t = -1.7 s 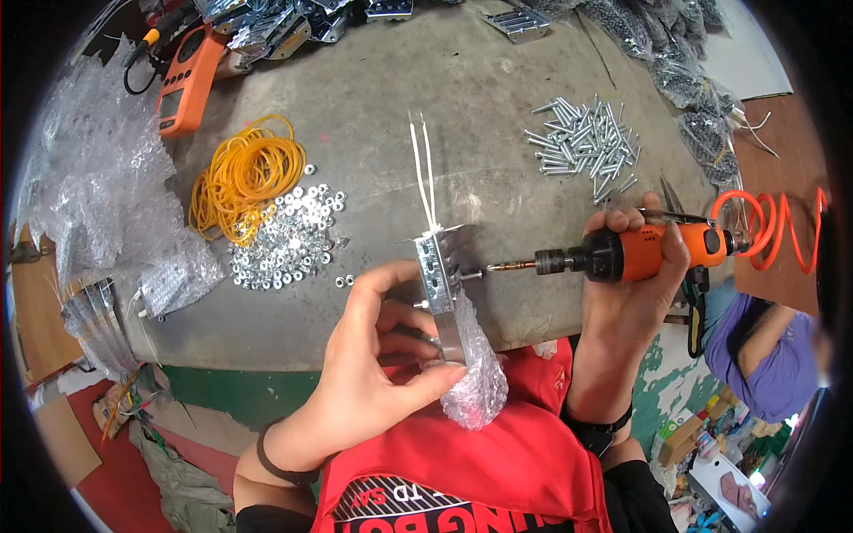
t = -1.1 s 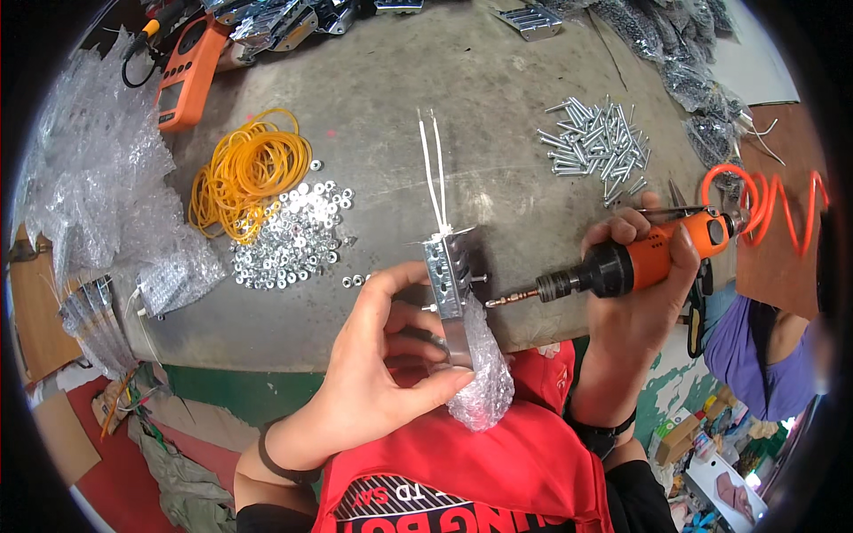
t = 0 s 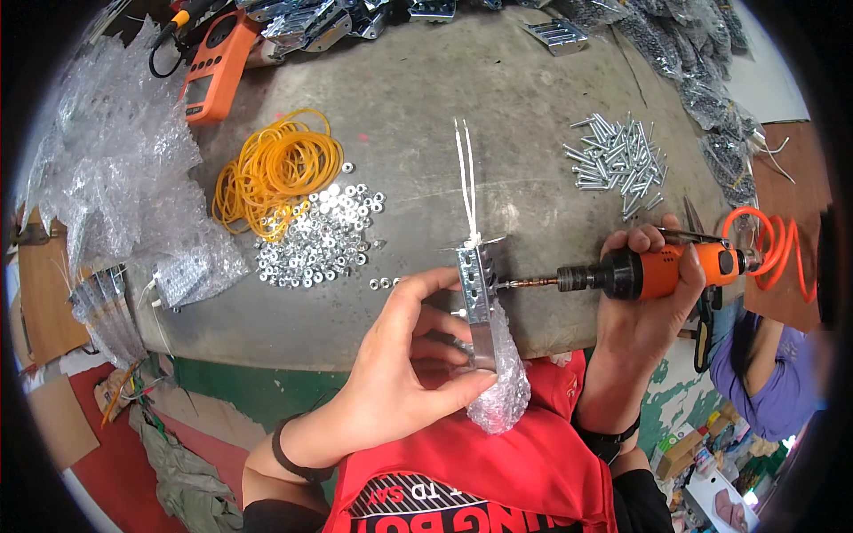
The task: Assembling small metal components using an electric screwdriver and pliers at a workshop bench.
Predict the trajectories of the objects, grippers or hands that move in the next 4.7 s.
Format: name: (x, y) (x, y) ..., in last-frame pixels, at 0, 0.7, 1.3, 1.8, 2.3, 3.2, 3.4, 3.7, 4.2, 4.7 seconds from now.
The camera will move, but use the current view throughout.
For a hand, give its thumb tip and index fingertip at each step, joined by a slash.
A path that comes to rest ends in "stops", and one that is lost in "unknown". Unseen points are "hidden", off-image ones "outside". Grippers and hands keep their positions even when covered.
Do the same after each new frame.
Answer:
metal heating element with white wires and bubble wrap: (484, 328) (485, 327) (515, 338) (496, 338) (495, 340) (477, 344) (466, 353) (455, 363) (448, 365) (446, 368)
orange pneumatic screwdriver: (656, 270) (650, 271) (648, 279) (651, 268) (649, 270) (641, 278) (636, 282) stops
left hand: (489, 381)/(455, 275) (487, 380)/(459, 282) (424, 345)/(426, 316) (455, 326)/(448, 317) (455, 329)/(448, 323) (440, 326)/(438, 321) (433, 330)/(436, 324) (420, 346)/(436, 325) (421, 356)/(432, 324) (414, 366)/(423, 334)
right hand: (696, 252)/(671, 218) (691, 250)/(664, 223) (680, 252)/(649, 218) (683, 241)/(654, 212) (684, 243)/(654, 217) (677, 248)/(647, 227) (675, 250)/(642, 235) (668, 247)/(630, 226) (668, 245)/(631, 230) (671, 248)/(635, 232)

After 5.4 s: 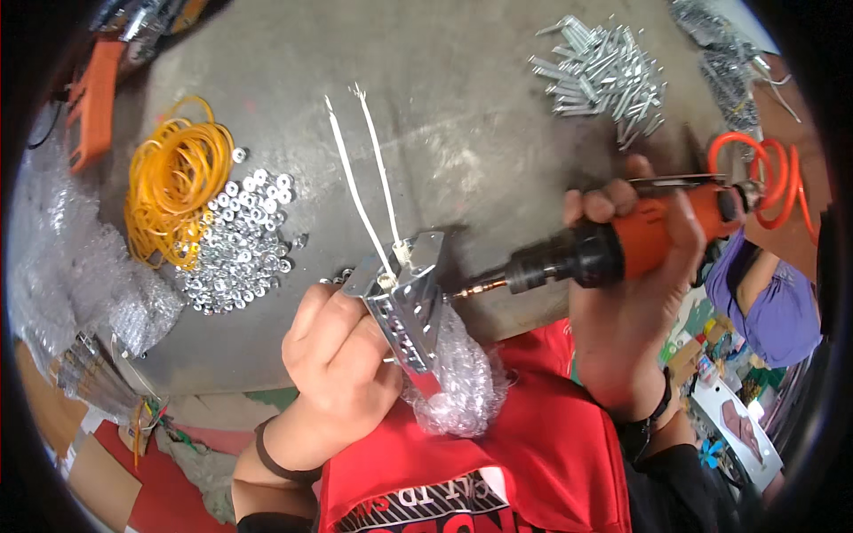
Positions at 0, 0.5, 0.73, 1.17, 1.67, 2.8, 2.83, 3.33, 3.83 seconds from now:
metal heating element with white wires and bubble wrap: (425, 352) (425, 324) (408, 315) (401, 340) (354, 364) (354, 346) (354, 346) (381, 320) (400, 292)
orange pneumatic screwdriver: (637, 240) (631, 226) (682, 266) (779, 218) (713, 159) (727, 159) (727, 159) (715, 155) (748, 176)
left hand: (388, 340)/(396, 309) (444, 354)/(378, 288) (409, 339)/(367, 290) (413, 408)/(368, 266) (381, 378)/(340, 267) (375, 358)/(350, 268) (375, 357)/(350, 266) (382, 322)/(346, 282) (398, 299)/(356, 256)
right hand: (694, 200)/(639, 158) (680, 197)/(624, 141) (744, 245)/(685, 157) (786, 199)/(762, 162) (710, 176)/(737, 154) (699, 204)/(716, 166) (700, 204)/(717, 168) (711, 174)/(741, 147) (749, 159)/(765, 139)

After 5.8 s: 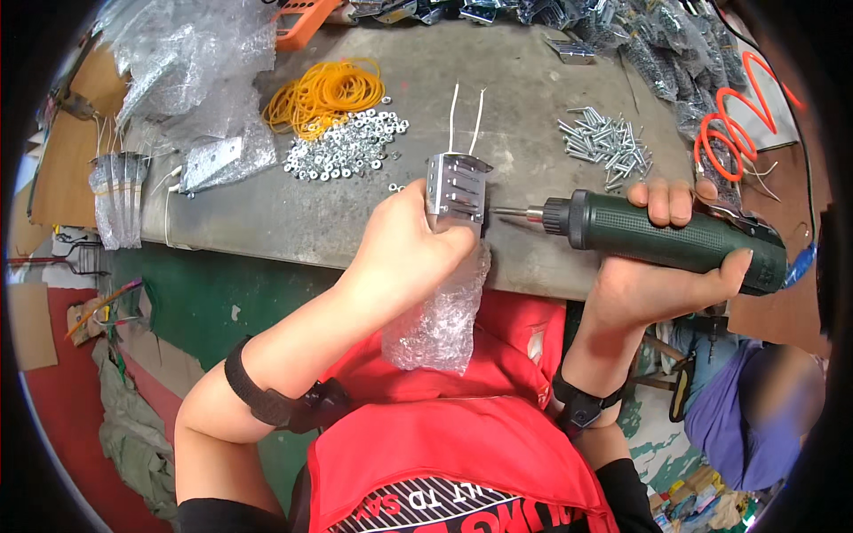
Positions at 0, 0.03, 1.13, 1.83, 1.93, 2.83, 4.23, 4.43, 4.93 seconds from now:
metal heating element with white wires and bubble wrap: (453, 240) (453, 239) (457, 235) (445, 249) (428, 242) (369, 204) (416, 146) (394, 180) (390, 167)
dark green electric screwdriver: (653, 237) (652, 237) (638, 236) (708, 203) (732, 158) (693, 75) stops
teal-handled pliers: hidden hidden hidden hidden hidden (680, 251) (487, 176) (514, 161) (525, 127)
left hand: (461, 229)/(452, 211) (461, 229)/(453, 210) (461, 236)/(449, 208) (455, 247)/(454, 211) (439, 259)/(439, 219) (366, 188)/(404, 143) (415, 143)/(379, 22) (389, 179)/(433, 74) (395, 173)/(428, 67)
right hand: (751, 263)/(704, 185) (748, 261)/(701, 186) (743, 274)/(698, 206) (767, 196)/(709, 127) (750, 138)/(716, 110) (690, 227)/(703, 213) (488, 219)/(494, 179) (530, 208)/(534, 174) (569, 195)/(555, 149)

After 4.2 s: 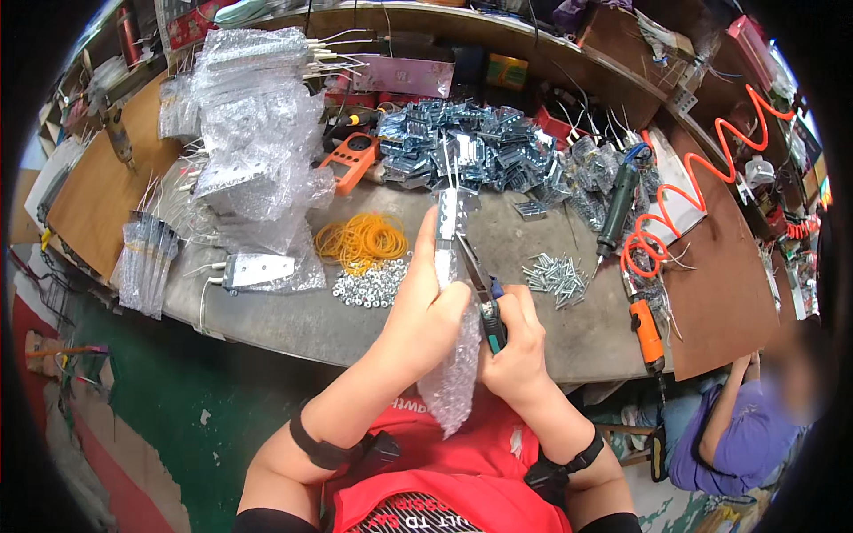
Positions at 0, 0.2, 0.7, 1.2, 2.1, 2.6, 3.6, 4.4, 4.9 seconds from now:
metal heating element with white wires and bubble wrap: (453, 286) (443, 305) (436, 298) (442, 231) (463, 300) (377, 306) (285, 315) (270, 322) (277, 313)
teal-handled pliers: (488, 304) (502, 294) (510, 274) (485, 298) (610, 325) stops
left hand: (455, 285)/(434, 204) (447, 304)/(463, 243) (446, 301)/(457, 237) (435, 261)/(417, 158) (448, 323)/(469, 230) (368, 335)/(363, 253) (286, 336)/(269, 267) (275, 331)/(247, 271) (280, 321)/(281, 294)
right hand: (485, 331)/(491, 306) (509, 323)/(513, 301) (534, 311)/(525, 285) (482, 354)/(476, 318) (559, 308)/(554, 304) (410, 285)/(392, 306) (294, 297)/(293, 309) (278, 299)/(282, 305) (259, 277)/(273, 298)

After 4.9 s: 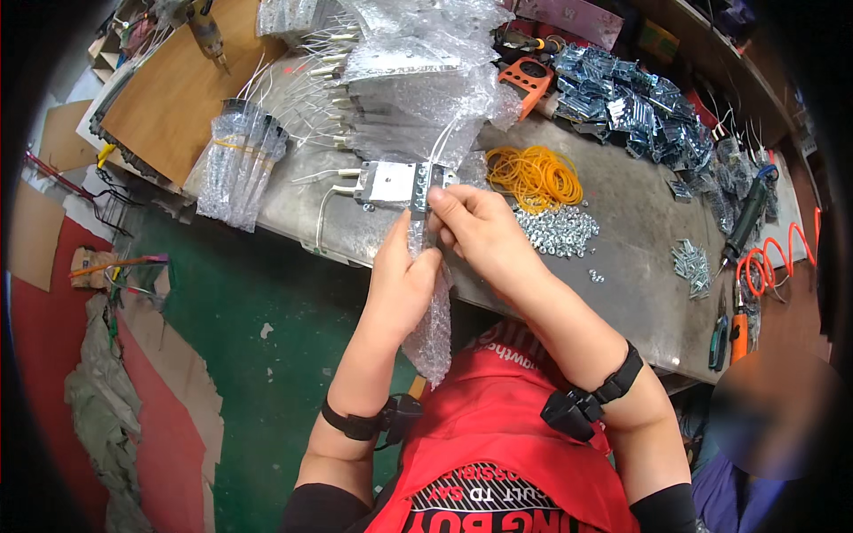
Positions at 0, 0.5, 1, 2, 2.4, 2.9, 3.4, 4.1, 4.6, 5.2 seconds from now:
metal heating element with white wires and bubble wrap: (424, 243) (422, 239) (425, 239) (426, 237) (423, 239) (413, 246) (416, 244) (589, 295) (628, 311) (620, 314)
left hand: (429, 253)/(429, 220) (428, 246)/(433, 212) (427, 238)/(411, 196) (429, 239)/(401, 174) (428, 240)/(401, 176) (416, 239)/(388, 170) (394, 215)/(417, 197) (600, 281)/(588, 248) (653, 333)/(636, 276) (635, 310)/(630, 274)
right hand: (425, 197)/(432, 224) (420, 190)/(430, 205) (421, 204)/(434, 208) (421, 194)/(434, 204) (422, 193)/(427, 211) (496, 277)/(492, 270) (517, 265)/(515, 255) (696, 278)/(699, 273) (689, 301)/(696, 298) (693, 307)/(698, 303)

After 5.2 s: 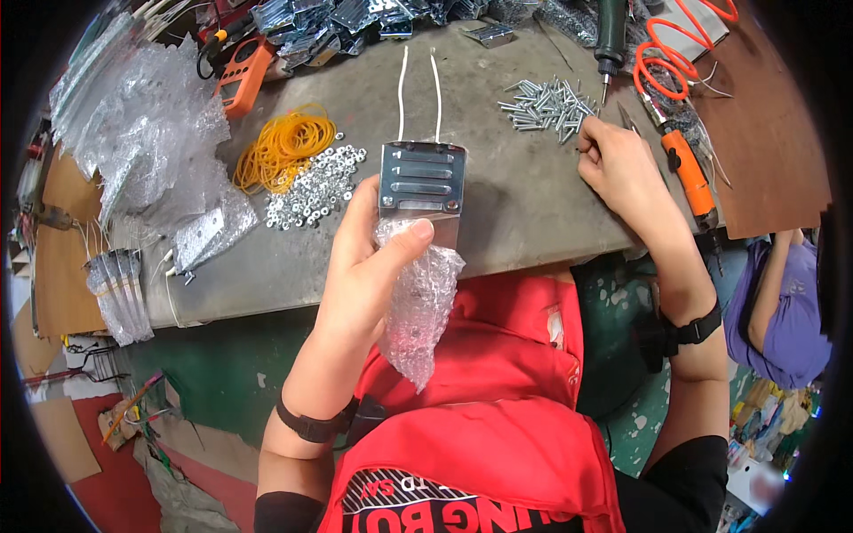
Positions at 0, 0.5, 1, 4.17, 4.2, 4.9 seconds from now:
metal heating element with white wires and bubble wrap: (420, 240) (418, 240) (429, 233) (415, 245) (413, 251) (438, 243)
orange pneumatic screwdriver: (689, 175) (689, 175) (689, 175) (689, 175) (689, 175) (664, 200)
silver screw: hidden (493, 197) (460, 204) hidden hidden hidden
left hand: (431, 226)/(418, 180) (428, 229)/(410, 182) (434, 225)/(416, 183) (419, 242)/(401, 198) (418, 242)/(401, 197) (459, 238)/(420, 200)
right hand: (588, 155)/(591, 146) (526, 199)/(517, 188) (485, 211)/(477, 198) (758, 170)/(764, 139) (737, 179)/(745, 149) (696, 186)/(645, 143)

